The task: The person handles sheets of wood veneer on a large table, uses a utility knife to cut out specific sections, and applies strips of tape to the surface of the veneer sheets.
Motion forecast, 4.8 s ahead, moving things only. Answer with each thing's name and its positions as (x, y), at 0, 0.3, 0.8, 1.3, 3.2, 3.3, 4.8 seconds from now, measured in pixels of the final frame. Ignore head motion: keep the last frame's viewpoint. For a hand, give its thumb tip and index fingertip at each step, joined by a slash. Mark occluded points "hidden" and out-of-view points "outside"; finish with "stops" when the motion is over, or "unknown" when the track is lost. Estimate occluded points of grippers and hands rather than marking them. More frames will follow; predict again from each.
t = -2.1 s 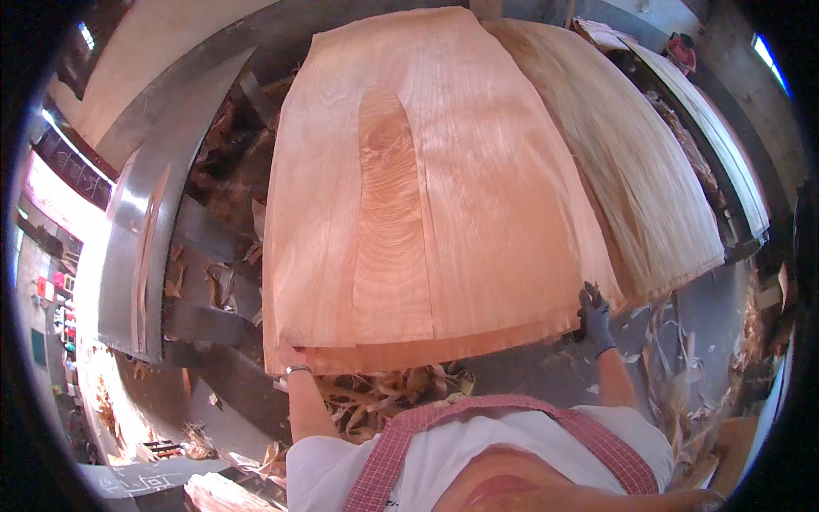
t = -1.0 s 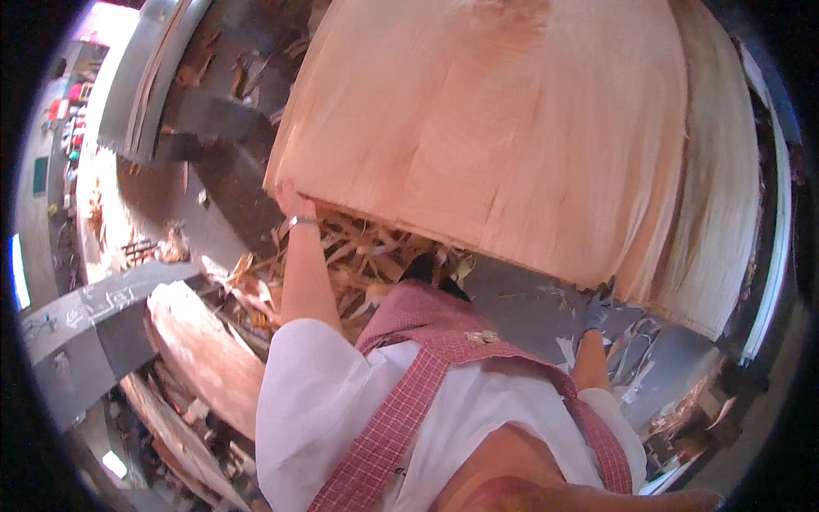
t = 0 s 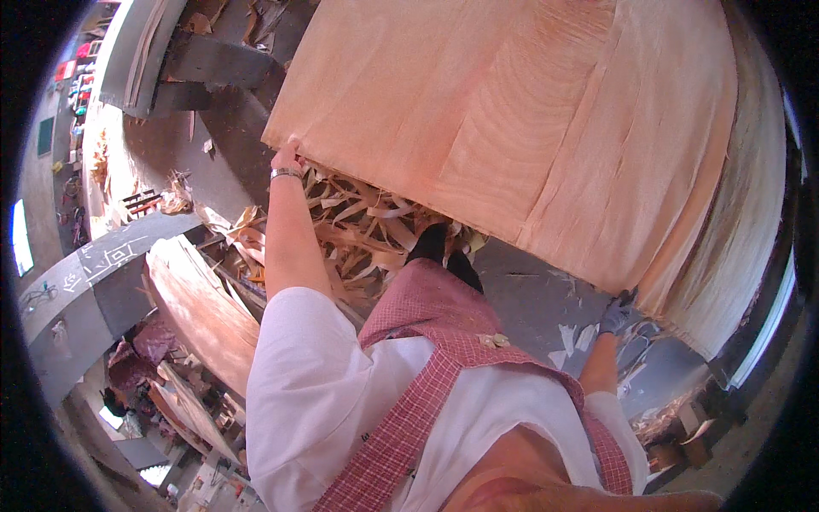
large veneer sheet with oval knot grain: (525, 83) (525, 107) (584, 106) (608, 100) outside outside hidden
long bamboo stick: hidden hidden hidden hidden outside (181, 10) (71, 116)
narrow veneer offcut strip: (148, 45) (148, 45) (148, 45) (148, 45) (148, 45) (148, 45) (98, 118)
left hand: (297, 135)/(296, 143) (306, 131)/(307, 139) (290, 132)/(287, 141) (418, 172)/(409, 136) (164, 134)/(172, 122) (157, 133)/(167, 123) (84, 151)/(85, 153)
right hand: (625, 292)/(636, 289) (624, 304)/(636, 298) (615, 289)/(628, 287) (608, 294)/(627, 299) (194, 80)/(197, 85) (186, 91)/(191, 94) (99, 145)/(98, 147)

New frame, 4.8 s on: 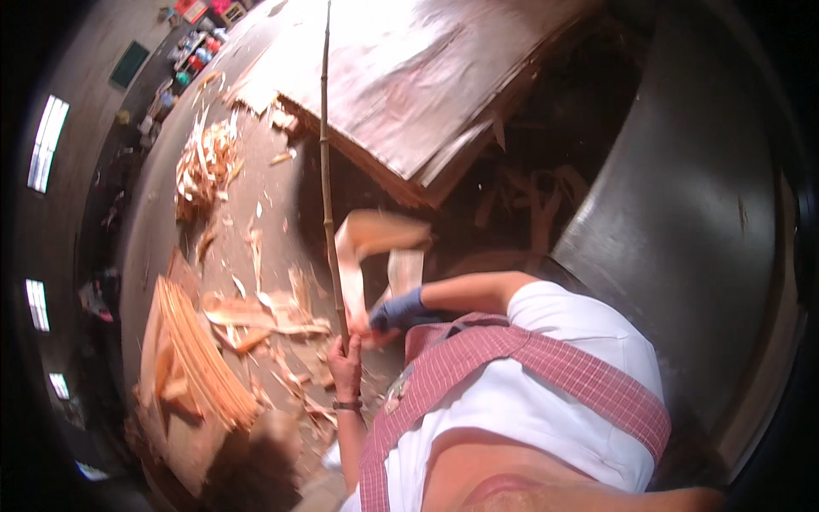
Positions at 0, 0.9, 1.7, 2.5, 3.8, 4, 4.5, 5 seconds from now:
long bamboo stick: (325, 160) (329, 50) (414, 14) stops
narrow veneer offcut strip: (377, 237) (413, 264) (440, 286) stops
wide wrinkled pinkish veneer sheets: (416, 70) (416, 70) (377, 67) (380, 80) (358, 62) (367, 66) (382, 74) (376, 58)
small dark utility knife: hidden hidden (407, 196) hidden hidden hidden hidden (421, 143)
left hand: (356, 339)/(359, 347) (309, 123)/(311, 128) (346, 128)/(355, 113) (319, 53)/(325, 51) (321, 18)/(322, 16) (327, 28)/(328, 28) (323, 82)/(330, 78) (345, 112)/(349, 101)
right hand: (386, 331)/(385, 334) (429, 278)/(441, 284) (400, 186)/(402, 196) (391, 192)/(401, 196) (390, 183)/(399, 186) (388, 185)/(396, 184) (391, 139)/(398, 137) (409, 139)/(428, 150)

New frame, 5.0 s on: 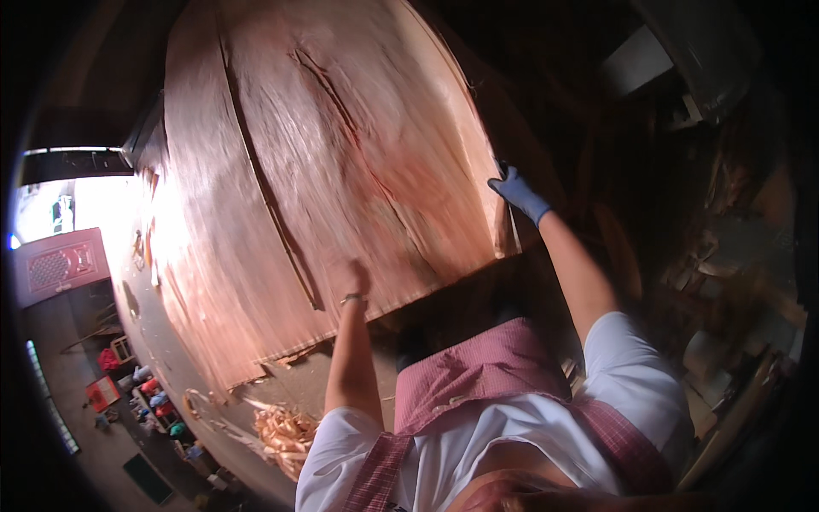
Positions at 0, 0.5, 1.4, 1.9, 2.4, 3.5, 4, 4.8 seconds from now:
long bamboo stick: (253, 160) (240, 165) (271, 172) (383, 103) stops
wide wrinkled pinkish veneer sheets: (333, 160) (249, 199) (242, 224) (242, 224) (240, 273) (164, 239) (156, 236) (236, 289)
small dark utility knife: (503, 169) hidden hidden hidden (396, 240) hidden hidden (414, 228)
left hand: (370, 256)/(350, 243) (298, 270)/(296, 268) (346, 301)/(351, 292) (381, 320)/(384, 313) (364, 354)/(367, 349) (162, 348)/(177, 336) (142, 333)/(148, 322) (308, 310)/(295, 307)
right hand: (493, 182)/(510, 166) (329, 238)/(330, 213) (311, 262)/(316, 240) (421, 220)/(432, 199) (376, 259)/(394, 237) (84, 130)/(74, 125) (72, 155)/(71, 132) (400, 242)/(421, 236)

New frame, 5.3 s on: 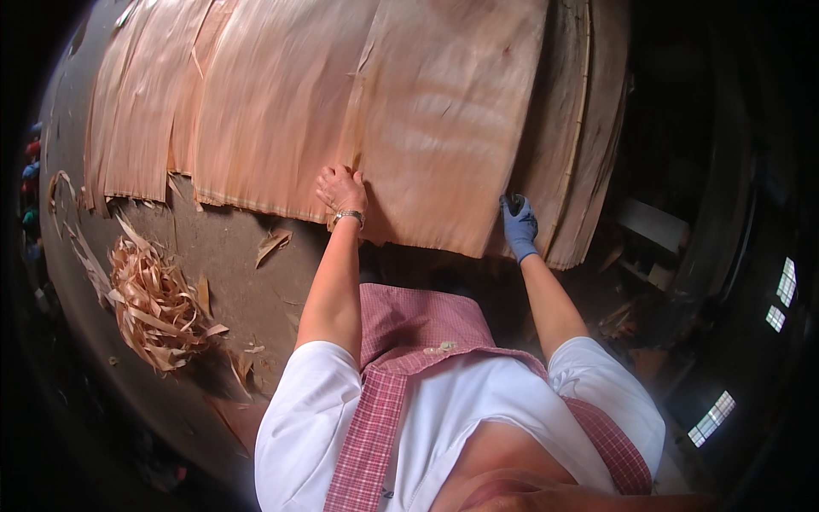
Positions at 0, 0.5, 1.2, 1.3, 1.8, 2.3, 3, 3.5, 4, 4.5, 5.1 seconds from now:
long bamboo stick: (582, 109) (582, 109) (599, 120) (611, 134) (671, 167) (690, 164) (596, 83) stops
wide wrinkled pinkish veneer sheets: (365, 109) (426, 89) (615, 107) (619, 110) (643, 131) (641, 136) (579, 131) (493, 53) (449, 70) (374, 68) (333, 100)
small dark utility knife: (513, 201) hidden hidden hidden hidden hidden hidden (426, 127) (485, 157) (522, 179) (548, 162)
left hand: (356, 172)/(346, 172) (466, 177)/(461, 175) (560, 196)/(562, 177) (564, 198)/(567, 180) (577, 222)/(582, 209) (579, 239)/(584, 227) (502, 254)/(500, 248) (385, 280)/(387, 271) (301, 239)/(323, 233) (207, 190)/(228, 189) (194, 175)/(203, 171)
right hand: (500, 199)/(515, 198) (485, 124)/(495, 120) (559, 183)/(562, 179) (567, 191)/(570, 187) (588, 251)/(592, 247) (597, 244)/(599, 240) (549, 184)/(558, 181) (436, 139)/(465, 118) (523, 116)/(525, 99) (507, 179)/(511, 175) (497, 186)/(503, 180)

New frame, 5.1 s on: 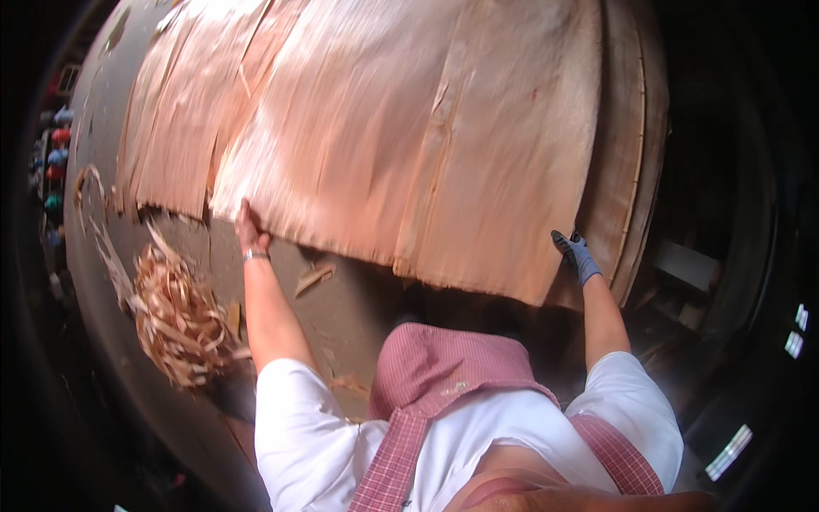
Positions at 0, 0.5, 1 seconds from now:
wide wrinkled pinkish veneer sheets: (422, 141) (423, 154) (442, 132)
small dark utility knife: (615, 214) (702, 187) hidden
left hand: (246, 198)/(253, 194) (256, 198)/(268, 204) (254, 165)/(258, 160)
right hand: (552, 233)/(556, 226) (674, 186)/(642, 167) (591, 239)/(589, 229)

